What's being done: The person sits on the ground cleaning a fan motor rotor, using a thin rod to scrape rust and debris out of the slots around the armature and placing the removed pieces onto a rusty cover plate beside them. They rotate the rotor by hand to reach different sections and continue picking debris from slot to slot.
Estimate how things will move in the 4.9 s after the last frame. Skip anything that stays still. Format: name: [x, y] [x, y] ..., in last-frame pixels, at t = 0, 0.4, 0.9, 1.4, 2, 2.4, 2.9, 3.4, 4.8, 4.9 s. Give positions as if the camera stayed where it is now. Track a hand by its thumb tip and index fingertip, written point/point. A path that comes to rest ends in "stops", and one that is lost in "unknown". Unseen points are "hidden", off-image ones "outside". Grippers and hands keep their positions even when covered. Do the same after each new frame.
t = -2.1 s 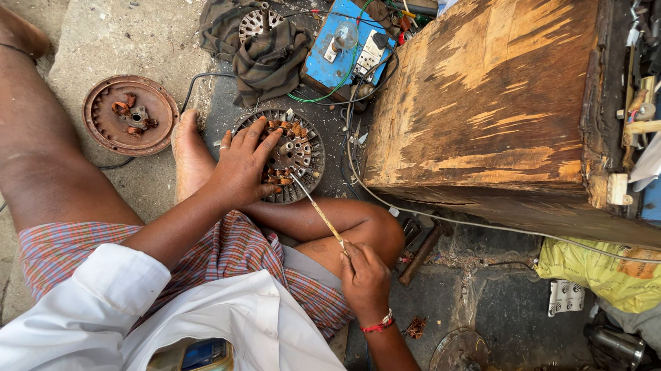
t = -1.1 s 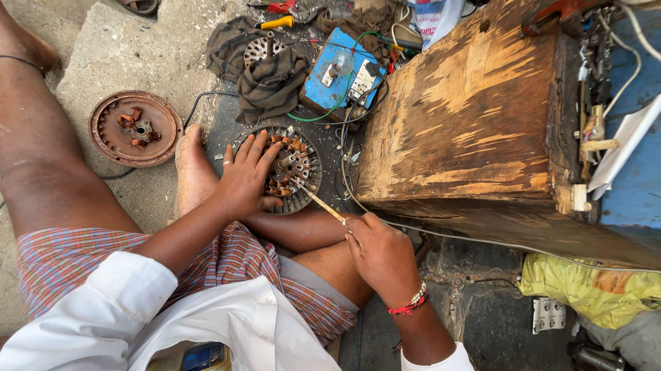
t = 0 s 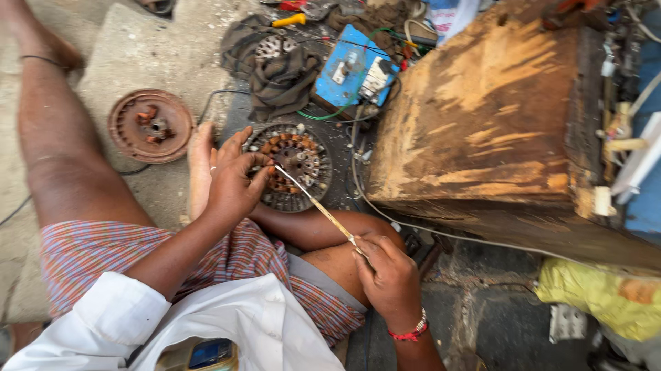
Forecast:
long thin screwdriver with yellowish handle: [324, 211] [346, 202] [355, 218] [344, 243] [333, 241] [334, 242] [335, 241] [330, 237] [329, 222] [333, 221]
small copper coil piece: [265, 162] [140, 116] hidden hidden hidden hidden hidden hidden hidden hidden
left hand: [271, 170]/[266, 161] [153, 119]/[145, 125] [149, 118]/[146, 117] [278, 206]/[279, 157] [277, 201]/[293, 140] [280, 201]/[293, 141] [288, 199]/[295, 138] [296, 195]/[296, 135] [297, 200]/[301, 137] [297, 201]/[302, 138]
right hand: [357, 253]/[358, 239] [363, 244]/[369, 232] [372, 251]/[375, 240] [368, 275]/[369, 263] [354, 275]/[357, 264] [354, 278]/[358, 267] [351, 278]/[356, 267] [338, 275]/[343, 265] [339, 259]/[343, 249] [346, 256]/[348, 246]

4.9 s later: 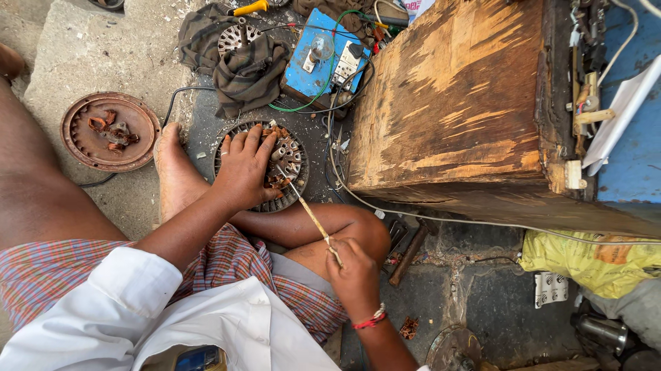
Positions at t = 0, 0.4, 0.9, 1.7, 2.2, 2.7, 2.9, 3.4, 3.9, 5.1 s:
long thin screwdriver with yellowish handle: [312, 216] [318, 202] [326, 213] [327, 207] [340, 216] [350, 193] [353, 195] [344, 204] [345, 204] [339, 206]
small copper coil piece with white insulation: hidden hidden hidden hidden [256, 170] [108, 118] [98, 114] hidden hidden hidden
left hand: [274, 198]/[272, 133] [276, 197]/[265, 130] [286, 188]/[276, 172] [281, 176]/[274, 159] [253, 174]/[255, 166] [105, 112]/[101, 109] [103, 109]/[99, 105] [273, 194]/[272, 175] [286, 187]/[286, 181] [125, 135]/[122, 120]
right hand: [328, 250]/[329, 240] [341, 229]/[341, 221] [352, 246]/[352, 235] [360, 242]/[361, 232] [364, 247]/[365, 237] [363, 233]/[367, 222] [366, 234]/[371, 223] [357, 243]/[360, 233] [356, 243]/[360, 234] [352, 247]/[356, 237]

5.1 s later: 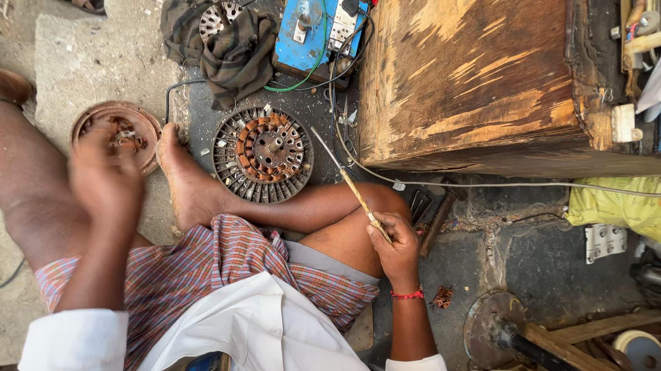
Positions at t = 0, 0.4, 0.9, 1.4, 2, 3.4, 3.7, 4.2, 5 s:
long thin screwdriver with yellowish handle: [352, 187] [366, 202] [355, 192] [363, 175] [362, 163] [340, 159] [339, 158] [337, 159] [349, 153]
left hand: [122, 145]/[115, 131] [294, 182]/[297, 157] [297, 175]/[294, 171] [114, 124]/[110, 125] [212, 159]/[205, 151] [286, 144]/[277, 138] [285, 143]/[275, 139] [292, 142]/[285, 142] [100, 124]/[94, 127]
right hand: [371, 228]/[374, 216] [382, 243]/[384, 231] [372, 233]/[374, 221] [376, 220]/[380, 208] [375, 211]/[379, 199] [353, 206]/[356, 195] [352, 206]/[356, 195] [350, 206]/[355, 195] [359, 199]/[364, 189]

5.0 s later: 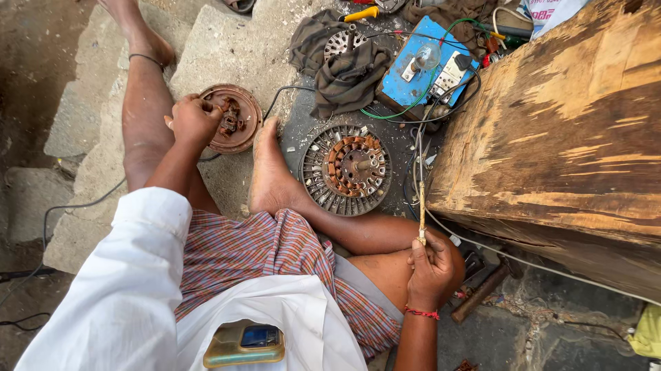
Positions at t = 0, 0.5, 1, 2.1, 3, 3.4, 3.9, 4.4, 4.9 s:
long thin screwdriver with yellowish handle: [421, 196] [438, 177] [434, 133] [435, 131] [434, 132] [433, 132] [433, 132] [434, 140] [435, 178]
small copper coil piece: hidden hidden hidden hidden hidden hidden [343, 191] [223, 115] hidden
left hand: [223, 105]/[217, 106] [282, 129]/[282, 114] [349, 185]/[368, 169] [325, 182]/[325, 174] [369, 189]/[361, 181] [369, 187]/[361, 185] [341, 190]/[341, 190] [229, 104]/[227, 109] [210, 94]/[213, 94]
right hand: [418, 243]/[425, 235] [430, 228]/[439, 221] [425, 184]/[432, 177] [426, 185]/[432, 177] [426, 184]/[432, 176] [425, 184]/[432, 176] [425, 184]/[431, 176] [426, 182]/[434, 178] [429, 228]/[438, 220]

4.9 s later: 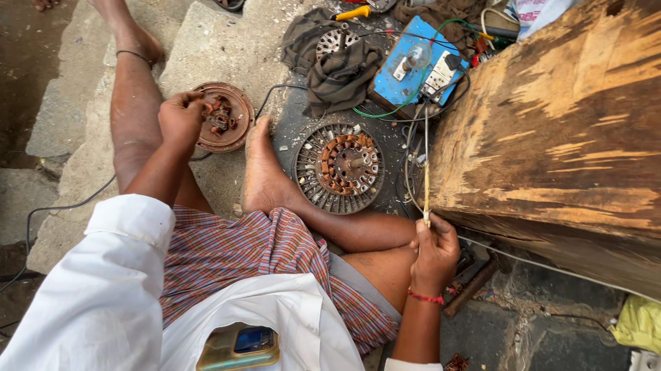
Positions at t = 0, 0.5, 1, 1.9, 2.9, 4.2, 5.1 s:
long thin screwdriver with yellowish handle: [427, 175] [404, 245] [383, 245] [371, 246] [374, 244] [379, 236] [380, 230]
left hand: [202, 93]/[205, 93] [290, 167]/[287, 123] [336, 207]/[353, 139] [338, 205]/[356, 142] [343, 204]/[359, 144] [352, 198]/[343, 154] [361, 190]/[353, 164]
right hand: [421, 224]/[430, 217] [418, 286]/[423, 277] [397, 283]/[403, 275] [379, 286]/[386, 279] [382, 282]/[387, 276] [386, 271]/[392, 264] [388, 260]/[395, 254]

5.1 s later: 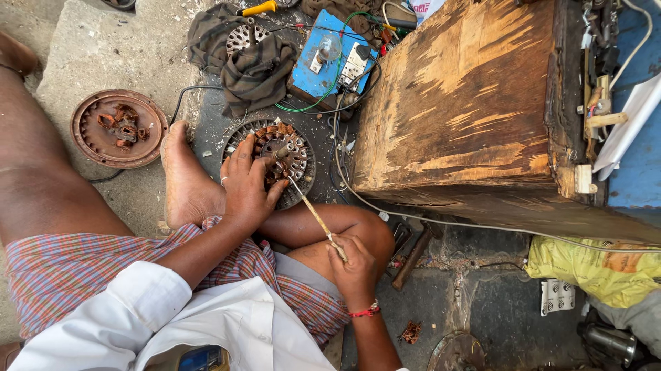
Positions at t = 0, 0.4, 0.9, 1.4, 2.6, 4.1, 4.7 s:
long thin screwdriver with yellowish handle: [316, 216] [319, 201] [315, 204] [255, 178] [356, 203] [320, 240] [311, 240]
small copper coil piece: hidden [278, 170] [275, 163] [212, 135] hidden hidden hidden
left hand: [290, 180]/[277, 155] [288, 178]/[271, 156] [281, 170]/[271, 148] [206, 147]/[206, 132] [248, 179]/[240, 160] [265, 182]/[260, 176] [267, 179]/[259, 173]
right hand: [328, 244]/[333, 236] [339, 228]/[340, 217] [341, 237]/[342, 229] [286, 212]/[289, 204] [370, 243]/[377, 235] [334, 274]/[340, 265] [319, 275]/[326, 270]

